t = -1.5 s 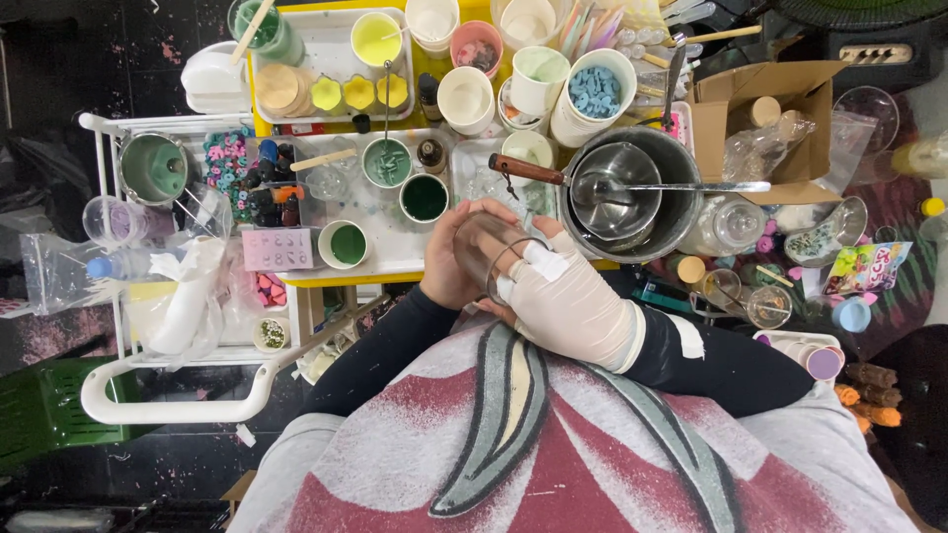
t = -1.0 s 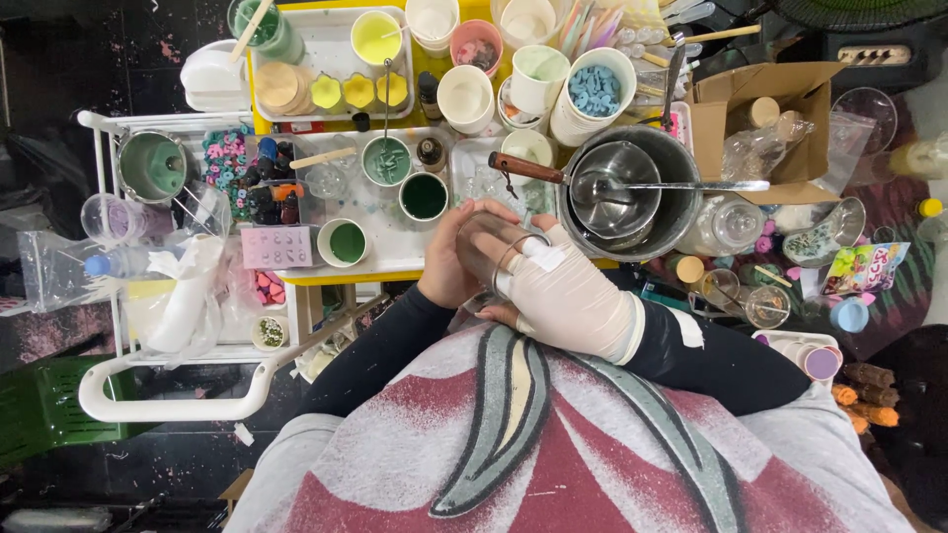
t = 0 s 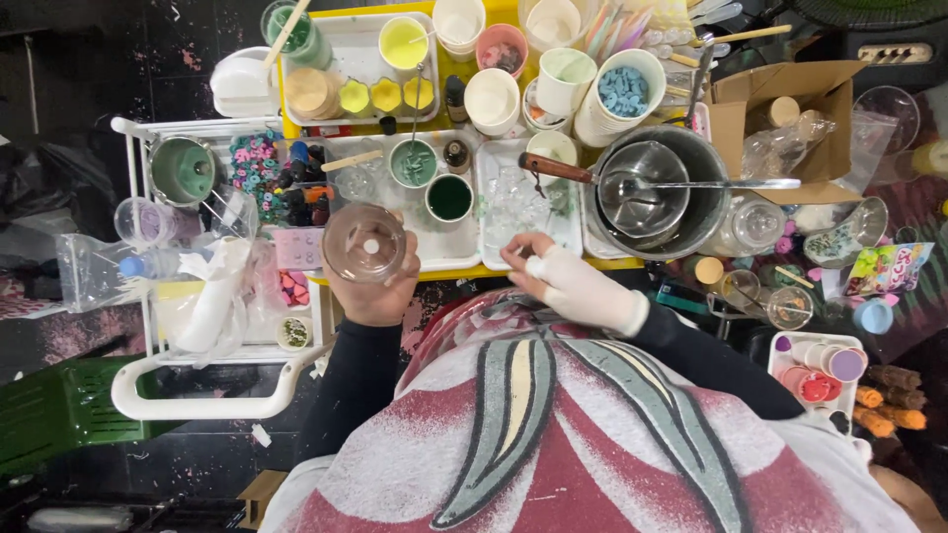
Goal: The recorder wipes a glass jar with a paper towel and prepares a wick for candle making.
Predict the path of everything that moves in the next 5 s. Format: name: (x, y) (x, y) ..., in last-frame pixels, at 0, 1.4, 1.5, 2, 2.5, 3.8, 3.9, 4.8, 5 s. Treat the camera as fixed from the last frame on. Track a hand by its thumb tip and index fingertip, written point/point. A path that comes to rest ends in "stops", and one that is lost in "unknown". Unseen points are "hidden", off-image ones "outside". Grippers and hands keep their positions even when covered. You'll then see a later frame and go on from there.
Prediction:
clear glass jar: (364, 244) (421, 239) (424, 241) (417, 248) (426, 248) (440, 265) (434, 263) (484, 274) (499, 279)
white candle wick with metal tab: hidden hidden hidden hidden hidden (496, 278) (499, 283) (641, 276) (527, 290)
left hand: (325, 227)/(373, 215) (389, 200)/(428, 203) (394, 202)/(431, 206) (386, 209)/(426, 216) (396, 206)/(436, 218) (406, 219)/(473, 216) (406, 219)/(475, 216) (445, 218)/(517, 204) (460, 218)/(533, 204)
right hand: (512, 282)/(501, 264) (527, 258)/(551, 258) (528, 258)/(552, 255) (543, 264)/(560, 260) (541, 262)/(556, 261) (510, 290)/(513, 293) (513, 284)/(515, 281) (591, 252)/(604, 249) (554, 315)/(549, 311)

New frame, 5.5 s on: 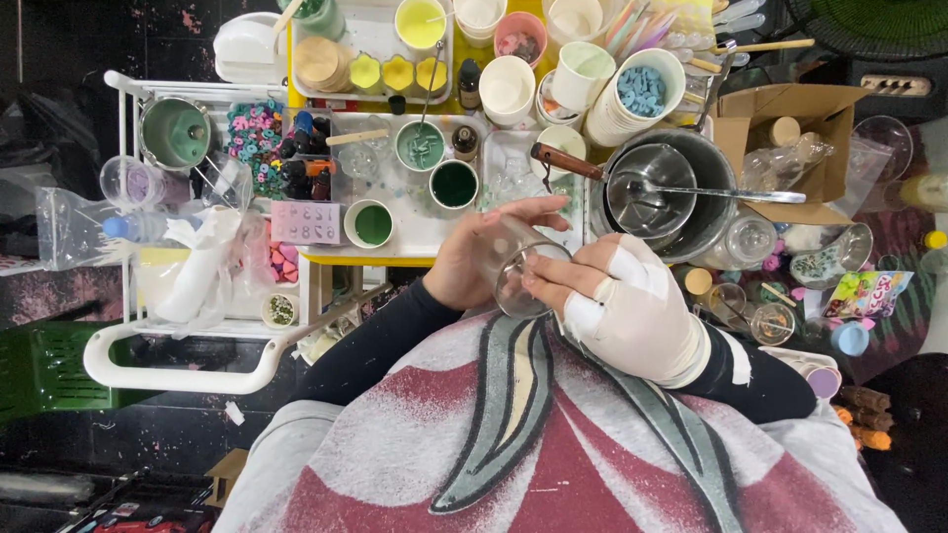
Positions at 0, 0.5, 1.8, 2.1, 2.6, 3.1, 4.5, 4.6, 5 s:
right hand: (549, 299)/(531, 281) (565, 303)/(535, 278) (522, 292)/(545, 301) (518, 290)/(541, 298) (521, 287)/(544, 292) (522, 284)/(542, 286) (522, 282)/(533, 281) stops

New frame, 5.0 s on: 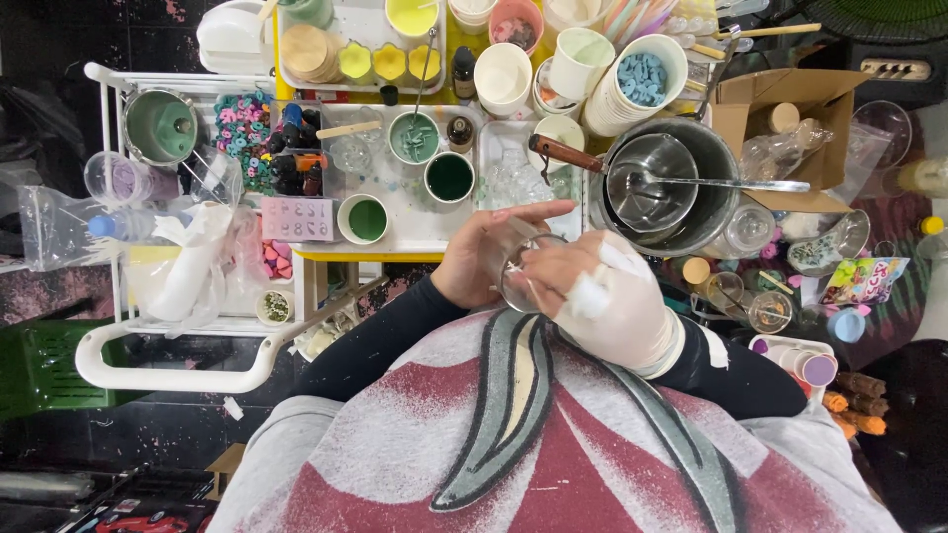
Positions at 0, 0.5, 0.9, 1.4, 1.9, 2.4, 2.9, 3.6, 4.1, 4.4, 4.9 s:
right hand: (522, 283)/(532, 275) (532, 313)/(529, 266) (563, 324)/(536, 301) (560, 325)/(533, 306) (546, 319)/(521, 302) stops

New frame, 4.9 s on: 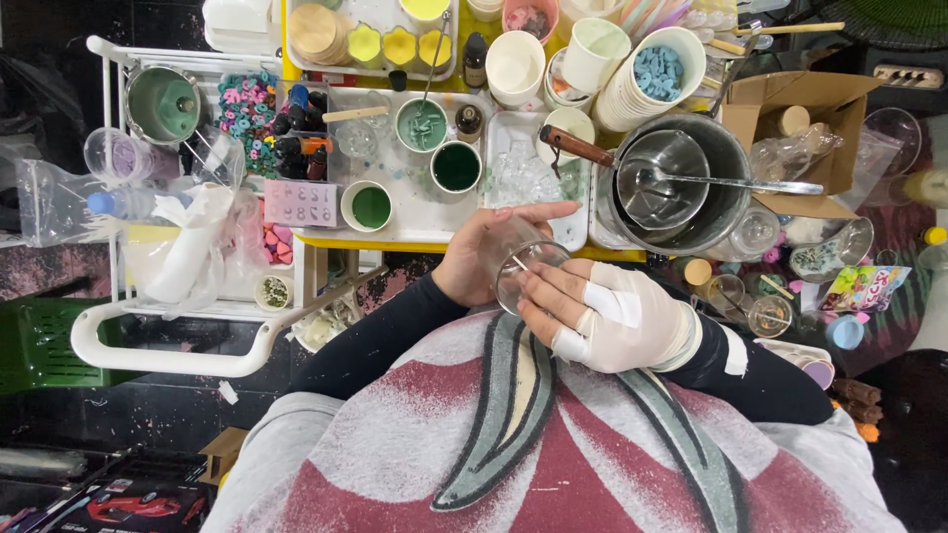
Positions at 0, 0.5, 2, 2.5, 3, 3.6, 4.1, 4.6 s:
clear glass jar: (526, 266) (525, 267) (529, 267) (537, 263) (530, 271) (537, 266) (542, 260) (545, 257)
white candle wick with metal tab: (521, 264) (519, 264) (520, 270) (543, 279) (535, 289) (543, 280) (529, 268) (532, 258)
left hand: (507, 207)/(571, 206) (503, 209)/(567, 208) (507, 207)/(574, 212) (513, 206)/(564, 232) (515, 212)/(547, 242) (519, 208)/(551, 239) (522, 201)/(568, 219) (521, 195)/(571, 212)
right hand: (551, 316)/(525, 299) (550, 314)/(523, 298) (535, 333)/(516, 288) (538, 326)/(540, 248) (554, 279)/(509, 252) (551, 267)/(516, 241) (533, 262)/(501, 215) (539, 269)/(531, 220)

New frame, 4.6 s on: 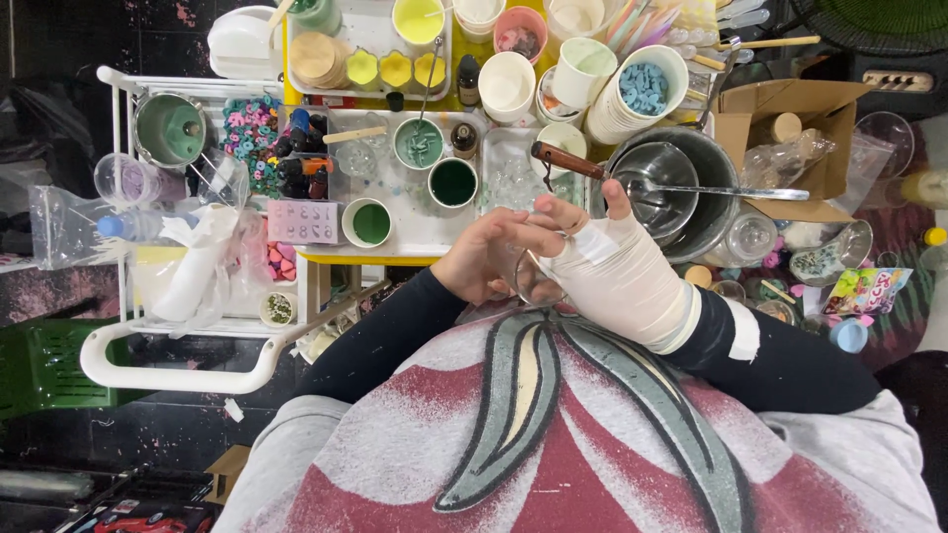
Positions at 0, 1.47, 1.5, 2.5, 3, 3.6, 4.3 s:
clear glass jar: (539, 269) (517, 258) (517, 258) (517, 262) (516, 254) (499, 254) (550, 265)
white candle wick with metal tab: (526, 271) (515, 261) (515, 261) (520, 278) (508, 257) (510, 247) hidden
left hand: (514, 210)/(564, 225) (496, 199)/(543, 242) (496, 197)/(544, 241) (485, 193)/(544, 235) (492, 189)/(540, 216) (447, 187)/(540, 223) (518, 226)/(561, 244)
right hand: (534, 281)/(523, 234) (528, 265)/(497, 208) (529, 266)/(498, 208) (526, 252)/(492, 204) (536, 298)/(522, 255) (537, 278)/(546, 244) (548, 328)/(542, 278)

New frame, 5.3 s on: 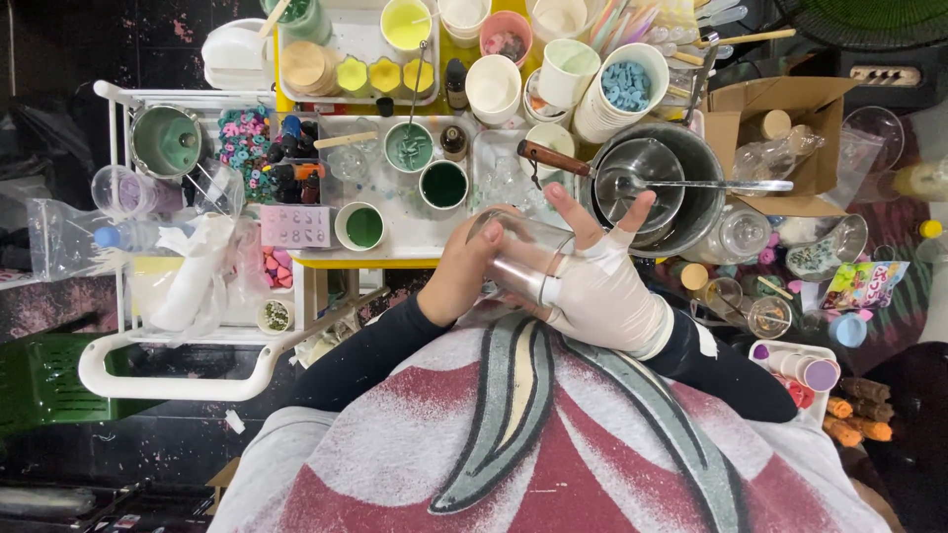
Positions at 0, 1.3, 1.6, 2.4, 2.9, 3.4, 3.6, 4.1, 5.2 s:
clear glass jar: (521, 258) (488, 272) (501, 286) (506, 263) (506, 233) (495, 243) (494, 243) (505, 245) (501, 252)
white candle wick with metal tab: hidden (502, 292) (508, 305) (514, 283) (522, 238) (504, 245) (499, 254) hidden hidden
left hand: (496, 224)/(522, 225) (447, 215)/(508, 239) (461, 223)/(520, 253) (466, 219)/(519, 239) (476, 228)/(496, 193) (459, 239)/(488, 200) (449, 227)/(491, 201) (446, 213)/(507, 201) (442, 229)/(501, 209)
right hand: (509, 289)/(485, 257) (522, 229)/(500, 229) (527, 228)/(524, 231) (583, 187)/(565, 185) (533, 249)/(538, 232) (555, 280)/(510, 253) (537, 271)/(524, 263) (518, 277)/(504, 264) (518, 290)/(495, 271)

